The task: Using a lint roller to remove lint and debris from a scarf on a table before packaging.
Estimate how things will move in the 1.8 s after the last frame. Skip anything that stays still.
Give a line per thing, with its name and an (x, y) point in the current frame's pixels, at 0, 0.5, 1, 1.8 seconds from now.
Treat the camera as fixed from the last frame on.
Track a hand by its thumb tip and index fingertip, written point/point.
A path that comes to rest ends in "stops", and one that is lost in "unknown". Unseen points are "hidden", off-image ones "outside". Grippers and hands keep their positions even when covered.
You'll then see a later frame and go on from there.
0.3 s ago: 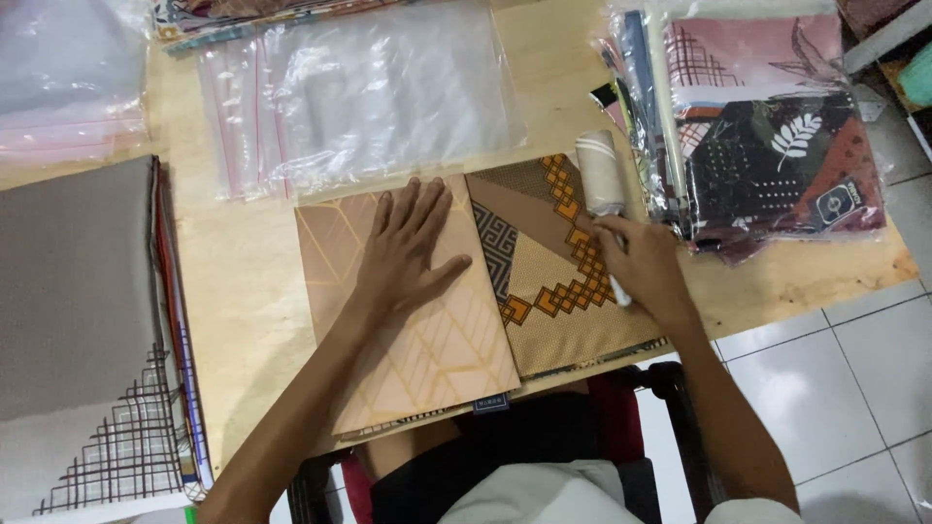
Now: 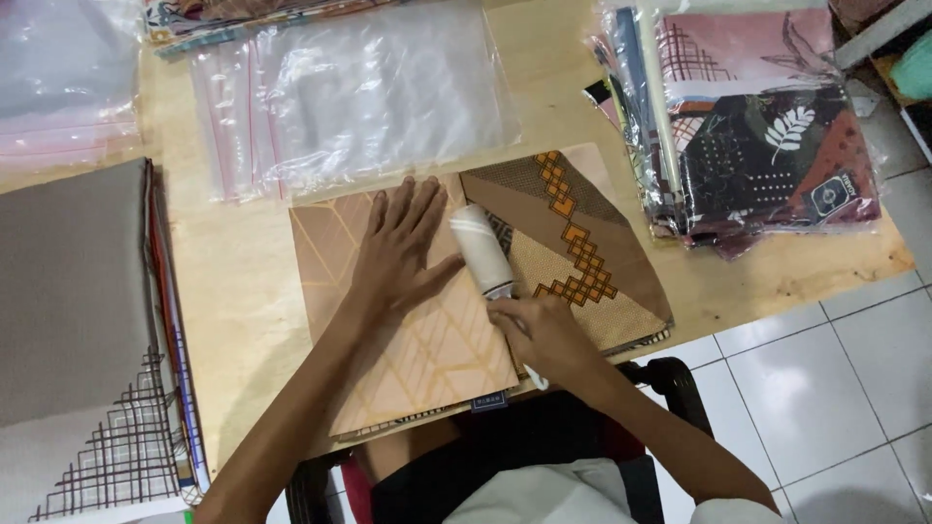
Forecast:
white lint roller: (489, 268) (625, 233) (547, 337) (521, 354)
right hand: (493, 320)/(482, 314) (619, 276)/(611, 267) (557, 396)/(540, 381) (527, 410)/(516, 402)

